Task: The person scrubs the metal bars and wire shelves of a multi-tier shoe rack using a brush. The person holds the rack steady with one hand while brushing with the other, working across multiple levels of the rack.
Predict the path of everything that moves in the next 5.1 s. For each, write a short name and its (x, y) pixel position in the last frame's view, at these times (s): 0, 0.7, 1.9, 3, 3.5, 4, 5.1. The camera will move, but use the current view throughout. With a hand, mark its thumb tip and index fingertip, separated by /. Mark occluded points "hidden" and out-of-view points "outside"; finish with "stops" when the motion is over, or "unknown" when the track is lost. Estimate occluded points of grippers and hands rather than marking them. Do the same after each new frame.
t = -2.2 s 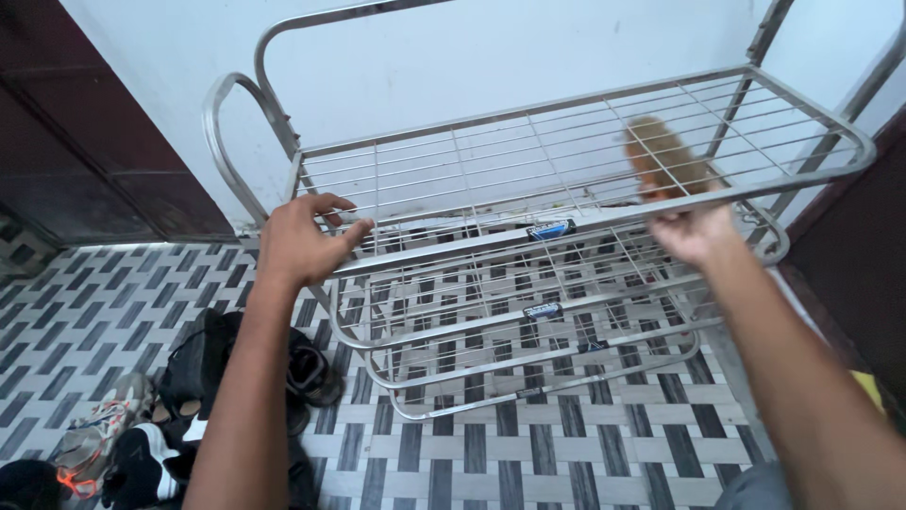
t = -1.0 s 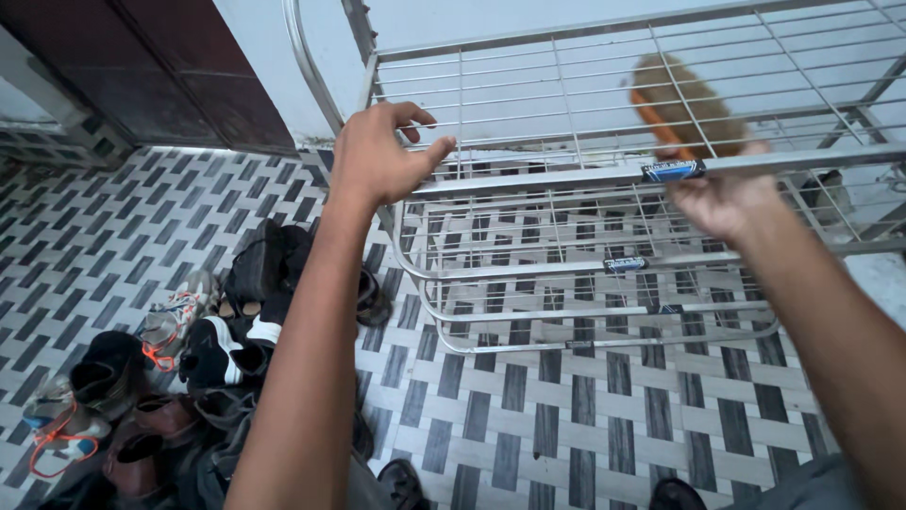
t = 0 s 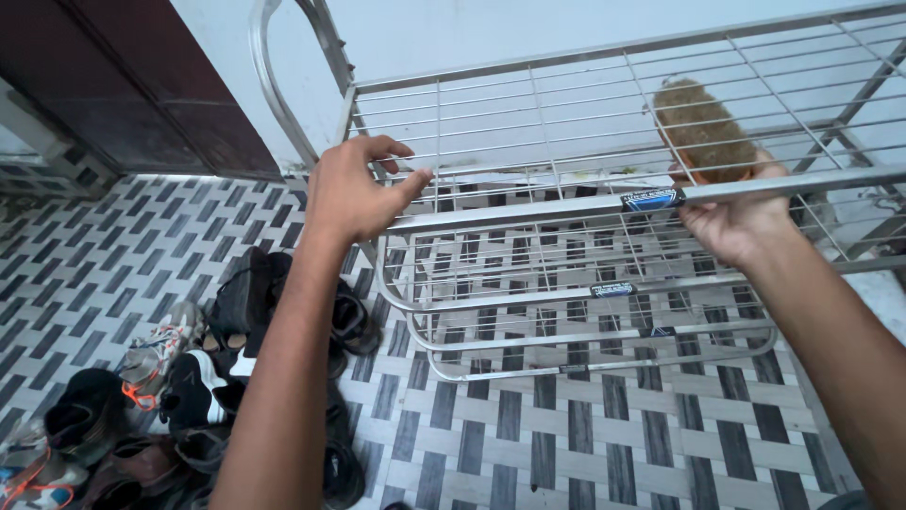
orange wooden scrub brush: (704, 133) (758, 134) (659, 148) (842, 134) (868, 234) outside outside
left hand: (427, 176)/(406, 154) (426, 175)/(403, 153) (425, 176)/(405, 154) (416, 173)/(393, 146) (409, 175)/(385, 150) (414, 174)/(391, 155) (421, 167)/(400, 144)
right hand: (739, 142)/(698, 142) (785, 140)/(741, 133) (685, 158)/(652, 162) (862, 154)/(833, 165) outside/(881, 240) outside outside

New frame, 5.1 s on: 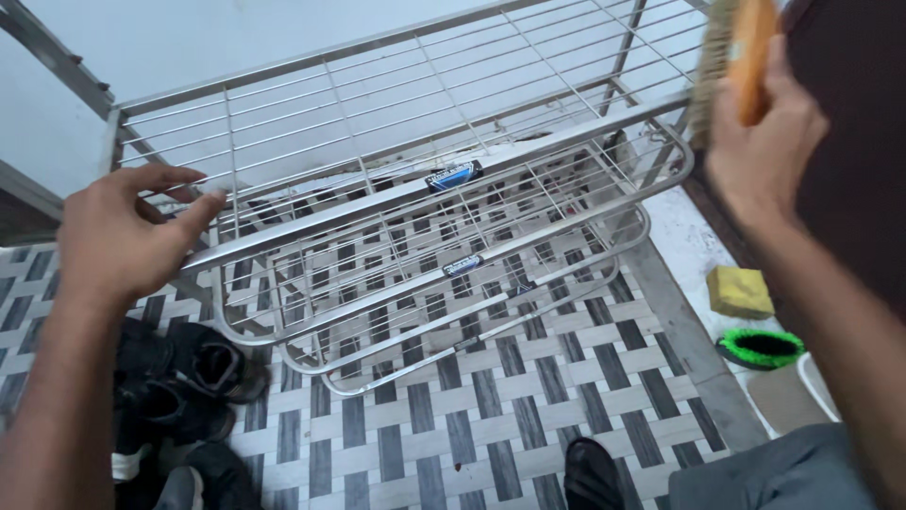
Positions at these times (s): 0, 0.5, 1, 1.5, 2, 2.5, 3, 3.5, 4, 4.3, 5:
orange wooden scrub brush: (736, 60) (445, 144) (418, 130) (209, 220) (380, 155) (510, 89) (513, 105) (758, 20) (573, 100) (481, 139) (321, 255)
left hand: (219, 201)/(189, 179) (221, 200)/(195, 180) (218, 198)/(204, 179) (177, 211)/(191, 189) (195, 198)/(206, 179) (196, 200)/(202, 179) (199, 200)/(202, 178) (196, 197)/(198, 174) (201, 196)/(203, 173) (204, 195)/(207, 175) (207, 194)/(211, 175)
right hand: (733, 94)/(784, 37) (452, 194)/(475, 113) (420, 154)/(444, 99) (226, 260)/(238, 173) (401, 173)/(403, 127) (516, 108)/(528, 61) (528, 123)/(524, 85) (769, 51)/(792, 5) (584, 116)/(589, 78) (517, 140)/(497, 100) (368, 274)/(339, 209)

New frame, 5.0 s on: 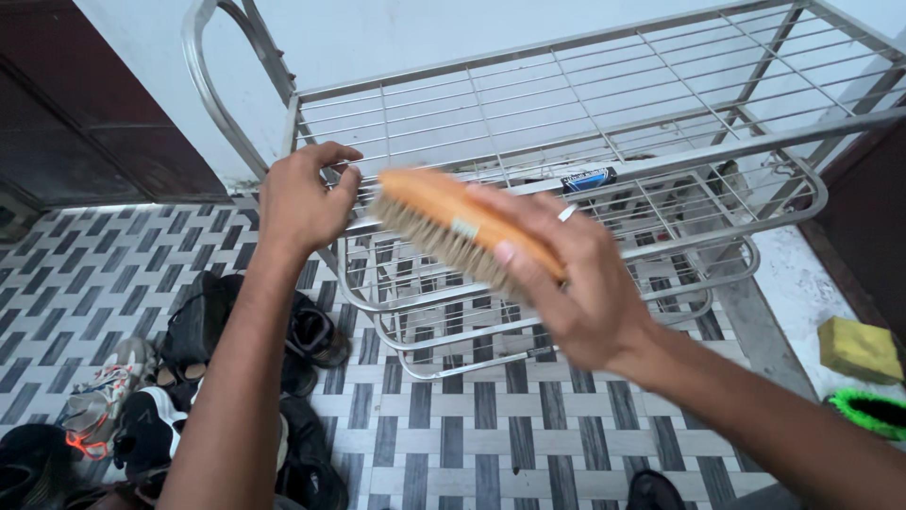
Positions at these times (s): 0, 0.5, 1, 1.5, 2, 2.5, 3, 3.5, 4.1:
orange wooden scrub brush: (464, 231) (565, 149) (471, 204) (522, 160) (469, 153) (557, 139) (528, 77) (505, 78) (440, 258)
right hand: (507, 252)/(482, 193) (578, 162)/(590, 125) (503, 228)/(487, 174) (532, 180)/(546, 136) (497, 189)/(493, 135) (570, 159)/(585, 118) (547, 95)/(551, 54) (500, 80)/(516, 58) (466, 260)/(443, 224)

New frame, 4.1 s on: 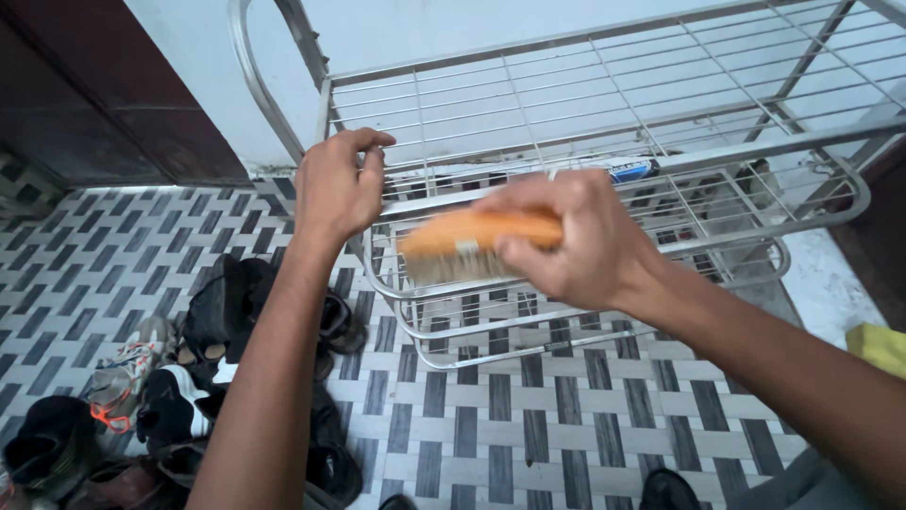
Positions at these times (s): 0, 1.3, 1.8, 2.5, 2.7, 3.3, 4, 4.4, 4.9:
orange wooden scrub brush: (478, 244) (602, 170) (701, 127) (667, 130) (632, 137) (745, 120) (580, 159) (594, 135) (578, 169)
right hand: (506, 246)/(482, 209) (614, 185)/(631, 208) (707, 143)/(715, 107) (666, 154)/(668, 122) (634, 159)/(629, 135) (738, 141)/(748, 117) (569, 180)/(576, 160) (595, 155)/(604, 157) (566, 186)/(576, 184)

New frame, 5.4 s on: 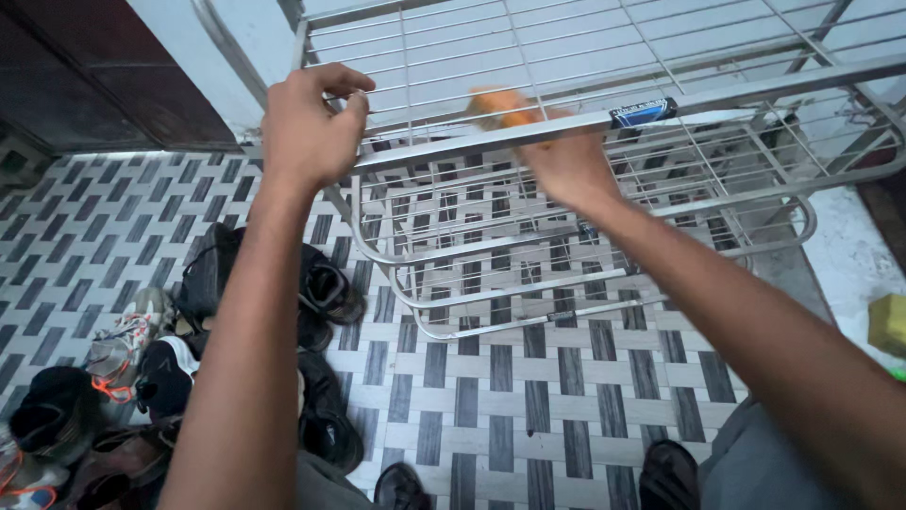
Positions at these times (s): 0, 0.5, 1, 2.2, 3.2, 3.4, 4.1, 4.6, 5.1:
orange wooden scrub brush: (505, 115) (517, 131) (491, 98) (459, 116) (463, 140) (453, 153) (459, 111) (382, 181) (455, 126)
right hand: (514, 134)/(520, 112) (513, 149)/(530, 129) (506, 113)/(506, 101) (465, 132)/(470, 106) (472, 155)/(469, 133) (465, 185)/(468, 167) (461, 120)/(474, 96) (357, 194)/(381, 169) (454, 149)/(458, 105)

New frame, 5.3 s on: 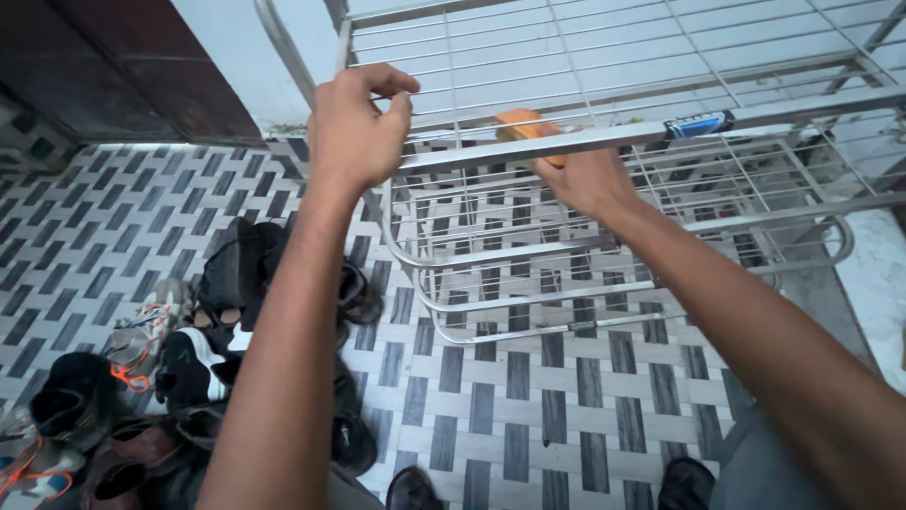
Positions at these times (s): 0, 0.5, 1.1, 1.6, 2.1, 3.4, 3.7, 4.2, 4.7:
orange wooden scrub brush: (531, 135) (693, 105) (642, 99) (641, 128) (660, 109) (626, 110) (624, 119) (689, 84) (629, 120)
right hand: (536, 162)/(544, 121) (690, 129)/(701, 92) (635, 124)/(650, 91) (644, 150)/(655, 130) (659, 126)/(666, 104) (638, 138)/(631, 110) (630, 146)/(632, 127) (690, 94)/(710, 79) (626, 149)/(641, 119)

